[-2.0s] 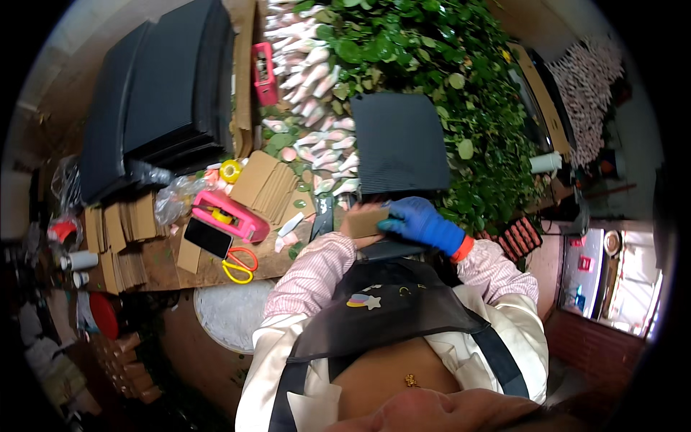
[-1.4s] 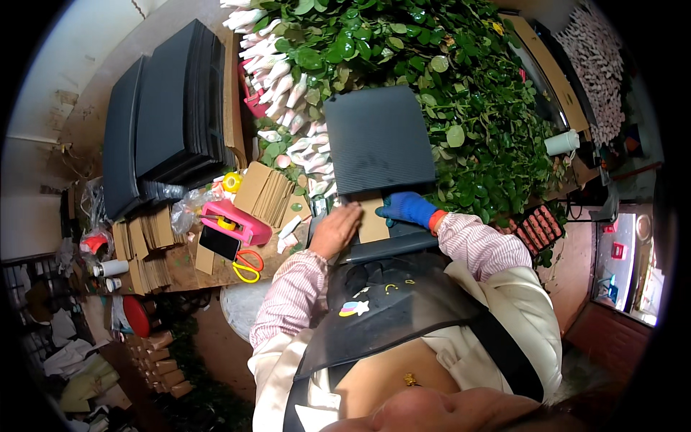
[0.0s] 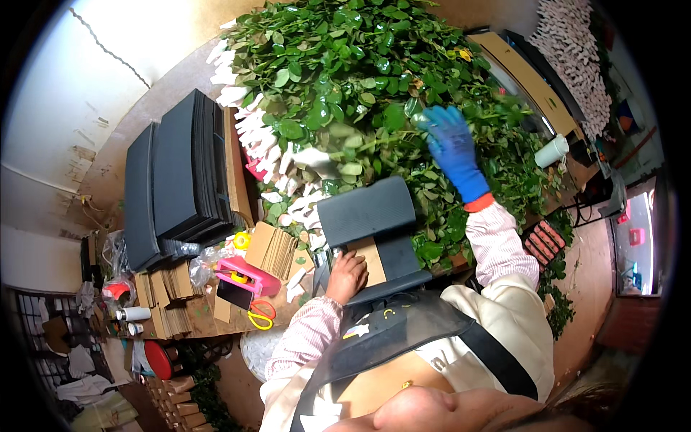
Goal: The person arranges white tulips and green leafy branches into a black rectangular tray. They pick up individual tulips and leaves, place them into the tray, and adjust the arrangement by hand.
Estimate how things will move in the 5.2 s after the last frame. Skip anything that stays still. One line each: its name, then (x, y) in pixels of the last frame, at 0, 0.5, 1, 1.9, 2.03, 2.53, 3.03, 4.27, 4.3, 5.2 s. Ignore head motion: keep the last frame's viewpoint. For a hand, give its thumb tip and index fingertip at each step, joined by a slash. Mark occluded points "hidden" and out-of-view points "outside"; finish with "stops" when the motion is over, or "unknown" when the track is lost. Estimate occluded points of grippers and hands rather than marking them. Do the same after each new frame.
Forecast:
leafy rose stem with pale bud: (373, 146) (417, 259) (411, 264) (411, 264) (411, 264) (411, 264) (411, 264) hidden hidden hidden
leafy rose stem with pale bud: hidden hidden (387, 156) (418, 243) (416, 250) (416, 250) (416, 250) hidden hidden hidden
leafy rose stem with pale bud: hidden hidden hidden hidden hidden (327, 56) (372, 179) (372, 179) (372, 179) hidden
leafy rose stem with pale bud: hidden hidden hidden hidden hidden hidden hidden (363, 111) (363, 111) (423, 256)
left hand: (366, 272)/(365, 264) (370, 286)/(370, 272) (368, 285)/(369, 274) (372, 287)/(370, 264) (371, 285)/(370, 264) (371, 285)/(372, 266) (372, 286)/(372, 266) (370, 272)/(367, 265) stops
right hand: (429, 133)/(421, 120) (454, 242)/(450, 235) (440, 143)/(443, 135) (457, 209)/(454, 199) (416, 130)/(411, 108) (363, 40)/(359, 38) (429, 154)/(421, 143) (397, 120)/(391, 103) (398, 123)/(392, 107) (466, 237)/(459, 233)

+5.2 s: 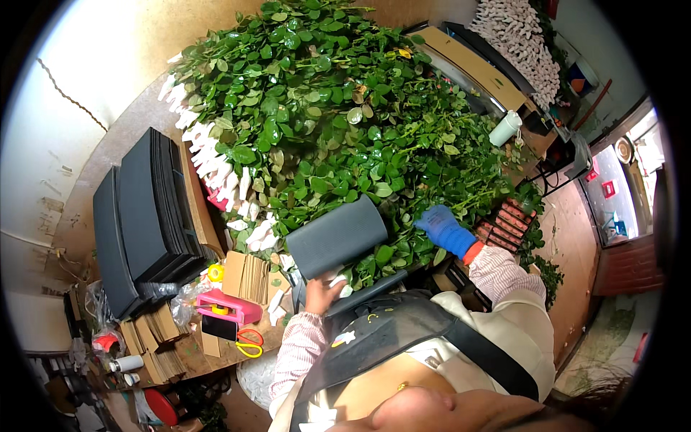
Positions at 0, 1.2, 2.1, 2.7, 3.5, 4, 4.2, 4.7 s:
leafy rose stem with pale bud: hidden hidden (313, 150) (303, 131) (384, 246) (382, 256) stops
right hand: (430, 227)/(422, 225) (382, 199)/(378, 196) (353, 133)/(342, 124) (359, 96)/(342, 91) (421, 212)/(417, 207) (363, 190)/(345, 179) (348, 196)/(338, 191) (365, 165)/(361, 159)

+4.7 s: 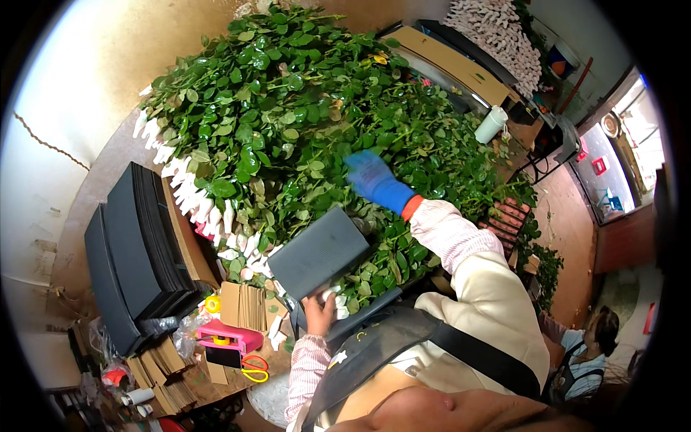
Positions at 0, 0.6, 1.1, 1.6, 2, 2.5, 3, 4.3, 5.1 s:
leafy rose stem with pale bud: (318, 189) (331, 182) (366, 272) (353, 286) (353, 286) hidden hidden hidden hidden
white mesh bud sleeve: hidden hidden hidden hidden (313, 287) (314, 288) (317, 299) (327, 315) (304, 343)
left hand: (333, 295)/(323, 287) (335, 291)/(329, 285) (339, 289)/(332, 279) (335, 287)/(321, 275) (301, 295)/(308, 297) (309, 289)/(316, 290) (328, 295)/(329, 295) (343, 313)/(337, 316) (309, 343)/(303, 343)
right hand: (356, 181)/(351, 174) (404, 159)/(397, 147) (401, 243)/(385, 232) (352, 268)/(356, 259) (351, 269)/(354, 257) (350, 267)/(353, 263) (351, 280)/(350, 263) (361, 296)/(364, 291) (361, 295)/(363, 292)

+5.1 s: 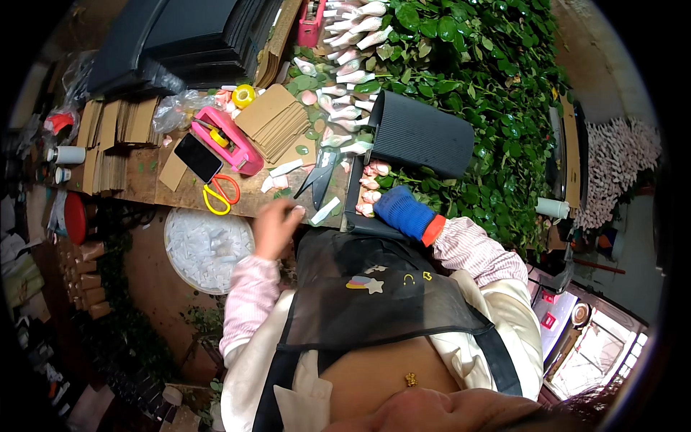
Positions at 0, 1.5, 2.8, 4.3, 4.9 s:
left hand: (302, 213)/(293, 208) (370, 217)/(369, 192) (366, 204)/(362, 191) (367, 190)/(355, 166) (364, 179)/(353, 167)
right hand: (382, 210)/(383, 208) (385, 207)/(385, 197) (384, 195)/(391, 184) (381, 178)/(380, 168) (401, 191)/(403, 183)

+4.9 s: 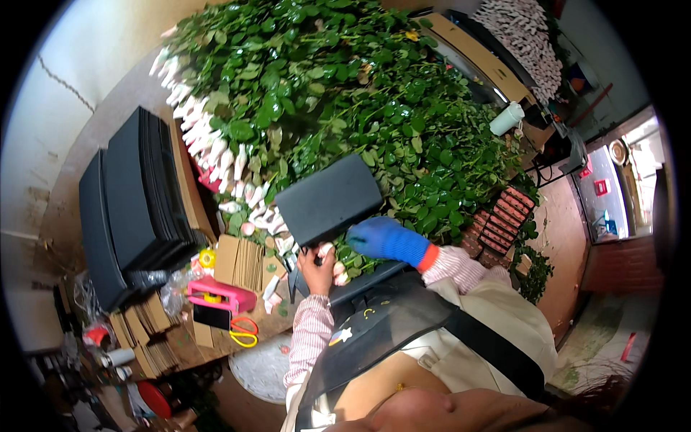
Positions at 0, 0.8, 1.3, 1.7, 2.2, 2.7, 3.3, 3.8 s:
leafy rose stem with pale bud: hidden hidden hidden (221, 20) (234, 75) (233, 72) (216, 70) (231, 121)
right hand: (355, 246)/(354, 238) (350, 158)/(349, 144) (261, 8)/outside (259, 3)/(255, 4) (279, 70)/(268, 55) (271, 56)/(267, 48) (282, 45)/(276, 31) (282, 95)/(272, 92)

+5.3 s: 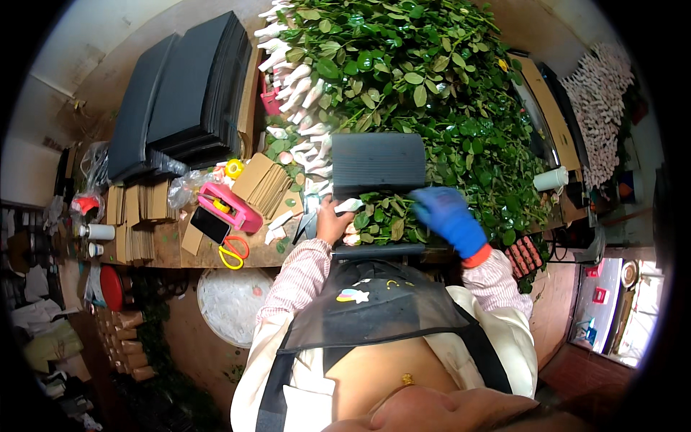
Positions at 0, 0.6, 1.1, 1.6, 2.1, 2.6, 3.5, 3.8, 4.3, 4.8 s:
black corrugated wrapping sheet: (378, 167) (378, 167) (378, 167) (378, 167) (378, 167) (378, 167) (378, 170) (374, 164) (377, 222) (381, 217)
leafy rose stem with pale bud: (389, 208) (380, 206) (377, 208) (375, 209) (373, 209) (374, 212) (388, 210) (388, 210) hidden hidden
left hand: (351, 214)/(342, 204) (357, 210)/(347, 204) (343, 201)/(340, 204) (352, 211)/(338, 201) (356, 212)/(344, 205) (357, 215)/(346, 207) (357, 213)/(343, 205) (355, 213)/(346, 205) (347, 218)/(342, 202) (369, 222)/(379, 204)
right hand: (414, 208)/(414, 194) (373, 203)/(378, 201) (373, 203)/(377, 201) (373, 204)/(377, 200) (365, 213)/(365, 199) (364, 211)/(364, 203) (428, 165)/(420, 157) (435, 166)/(428, 155) (403, 215)/(393, 200) (389, 236)/(381, 221)

